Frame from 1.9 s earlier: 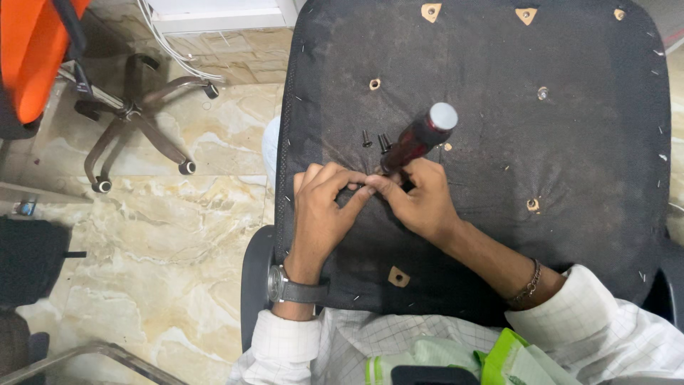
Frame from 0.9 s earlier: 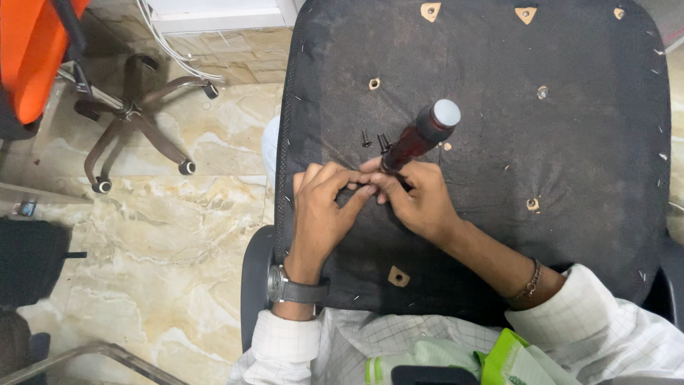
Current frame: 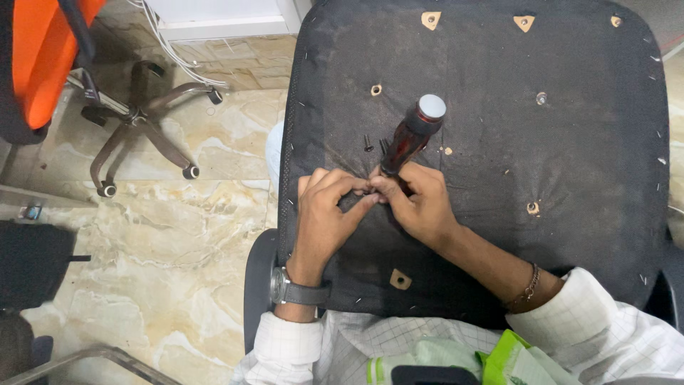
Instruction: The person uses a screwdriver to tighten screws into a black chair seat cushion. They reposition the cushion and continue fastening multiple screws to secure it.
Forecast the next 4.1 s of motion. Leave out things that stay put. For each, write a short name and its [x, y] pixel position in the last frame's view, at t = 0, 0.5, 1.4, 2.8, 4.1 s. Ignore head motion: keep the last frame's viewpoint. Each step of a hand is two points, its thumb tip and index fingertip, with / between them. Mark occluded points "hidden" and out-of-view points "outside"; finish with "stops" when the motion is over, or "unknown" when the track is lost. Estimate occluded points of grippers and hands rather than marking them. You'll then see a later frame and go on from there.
red and black screwdriver: [407, 141] [406, 151] [394, 145] [409, 136] [529, 77]
left hand: [376, 199]/[367, 188] [373, 195]/[367, 184] [371, 192]/[367, 179] [374, 194]/[370, 182] [364, 187]/[360, 158]
right hand: [378, 180]/[376, 178] [376, 182]/[374, 177] [375, 182]/[368, 172] [380, 178]/[374, 174] [465, 112]/[463, 111]

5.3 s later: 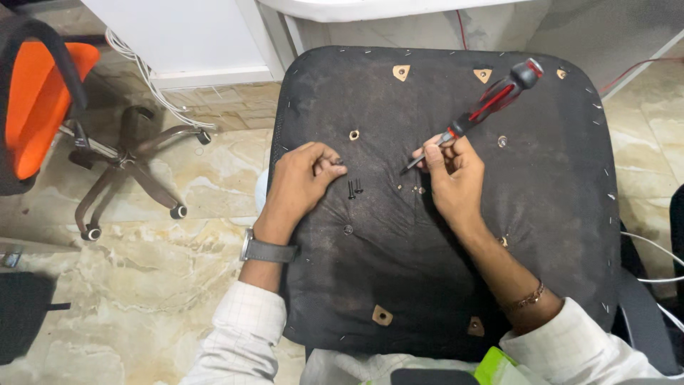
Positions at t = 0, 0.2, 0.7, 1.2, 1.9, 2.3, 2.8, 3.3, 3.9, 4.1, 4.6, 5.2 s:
red and black screwdriver: [479, 111] [466, 85] [433, 92] [408, 97] [398, 101] [367, 121] [383, 106] [380, 123] [381, 125] [365, 120] [448, 92] [434, 90]
small black screw: [338, 163] [357, 147] [354, 142] [342, 140] [344, 144] [345, 144] [338, 118] [336, 120] [335, 127] [336, 123] [364, 136] [365, 142]
left hand: [345, 169]/[334, 162] [364, 152]/[356, 145] [361, 145]/[354, 138] [347, 143]/[339, 139] [349, 147]/[342, 140] [349, 151]/[342, 142] [343, 118]/[341, 115] [347, 117]/[355, 118] [341, 128]/[345, 118] [341, 129]/[342, 121] [366, 145]/[362, 138] [370, 147]/[366, 140]
right hand: [430, 144]/[428, 145] [418, 121]/[416, 121] [390, 124]/[388, 121] [367, 136]/[369, 130] [359, 130]/[360, 124] [350, 135]/[352, 134] [352, 116]/[358, 130] [344, 129]/[339, 135] [344, 134]/[339, 143] [340, 140]/[349, 139] [405, 102]/[401, 98] [400, 106]/[397, 104]

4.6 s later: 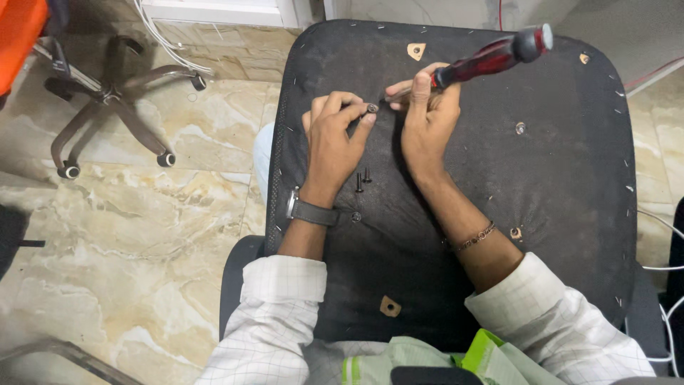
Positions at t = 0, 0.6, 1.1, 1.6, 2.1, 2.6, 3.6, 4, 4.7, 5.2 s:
red and black screwdriver: [470, 67] [455, 64] [456, 69] [457, 68] [470, 70] [451, 72] [441, 78] [434, 85] [433, 80] [426, 62]
small black screw: [371, 108] [371, 115] [367, 121] [366, 113] [356, 113] [366, 107] stops
right hand: [422, 74]/[417, 70] [416, 78]/[412, 76] [411, 83]/[408, 79] [410, 82]/[409, 76] [423, 76]/[419, 72] [400, 83]/[402, 77] [390, 87]/[390, 85] [388, 91]/[390, 85] [387, 88]/[387, 84] [382, 87]/[375, 79]

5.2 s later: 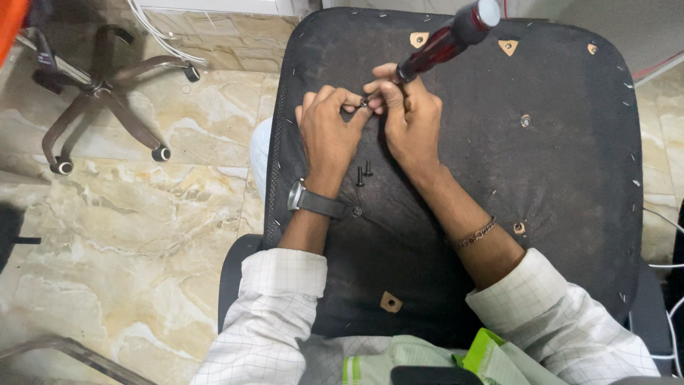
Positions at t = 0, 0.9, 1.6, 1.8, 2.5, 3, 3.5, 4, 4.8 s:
red and black screwdriver: [430, 53] [419, 45] [378, 191] [380, 198] [367, 198] [353, 196] [419, 116] [426, 48] [457, 70]
left hand: [369, 108]/[359, 108] [369, 109]/[362, 106] [367, 109]/[362, 101] [368, 111]/[363, 102] [369, 123]/[368, 84] [368, 115]/[370, 100] [371, 119]/[373, 102] [376, 114]/[373, 102] [376, 114]/[370, 104]
right hand: [384, 81]/[376, 73] [390, 82]/[373, 70] [380, 102]/[370, 98] [381, 112]/[372, 110] [392, 174]/[383, 144] [372, 169]/[369, 156] [468, 112]/[457, 117] [409, 82]/[407, 84] [395, 91]/[389, 90]

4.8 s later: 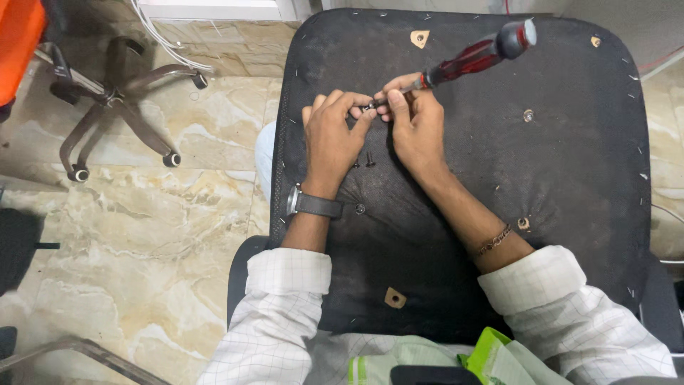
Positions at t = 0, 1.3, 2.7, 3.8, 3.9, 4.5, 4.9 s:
red and black screwdriver: [454, 67] [436, 62] [420, 73] [389, 48] [382, 54] [352, 55] [375, 54]
right hand: [393, 90]/[387, 89] [389, 85]/[384, 88] [377, 96]/[371, 89] [372, 88]/[371, 80] [370, 94]/[366, 87] [368, 90]/[369, 87] [371, 93]/[373, 93]

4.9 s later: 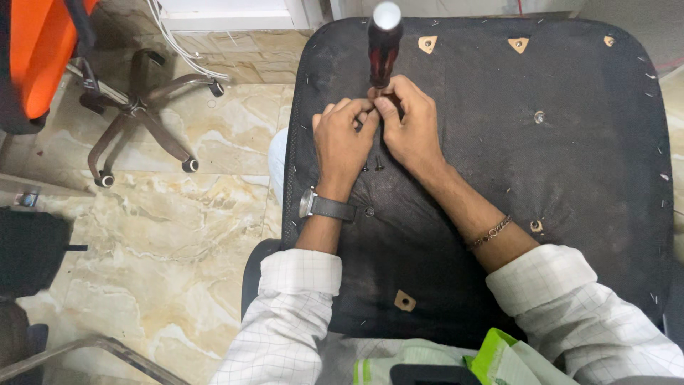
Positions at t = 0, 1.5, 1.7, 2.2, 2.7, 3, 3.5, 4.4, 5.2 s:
red and black screwdriver: [382, 59] [650, 192] [605, 206] [557, 251] [526, 228] [486, 261] [506, 139] [498, 118] [488, 157]
black chair seat cushion: [477, 179] [481, 163] [466, 148] [451, 145] [446, 152] [445, 149] [441, 146] [438, 150] [435, 156]
small black screw: [373, 108] [402, 62] stops
left hand: [378, 113]/[373, 111] [315, 241]/[285, 222] [287, 185]/[265, 169] [269, 125]/[252, 111] [397, 221]/[372, 173] [412, 247]/[397, 197] [352, 222]/[351, 205] [324, 220]/[266, 209] [269, 138]/[238, 122]
right hand: [379, 97]/[381, 97] [659, 212]/[678, 170] [623, 229]/[642, 182] [583, 273]/[601, 222] [560, 239]/[563, 191] [515, 233]/[510, 197] [540, 112]/[552, 105] [530, 105]/[547, 104] [521, 146]/[536, 145]

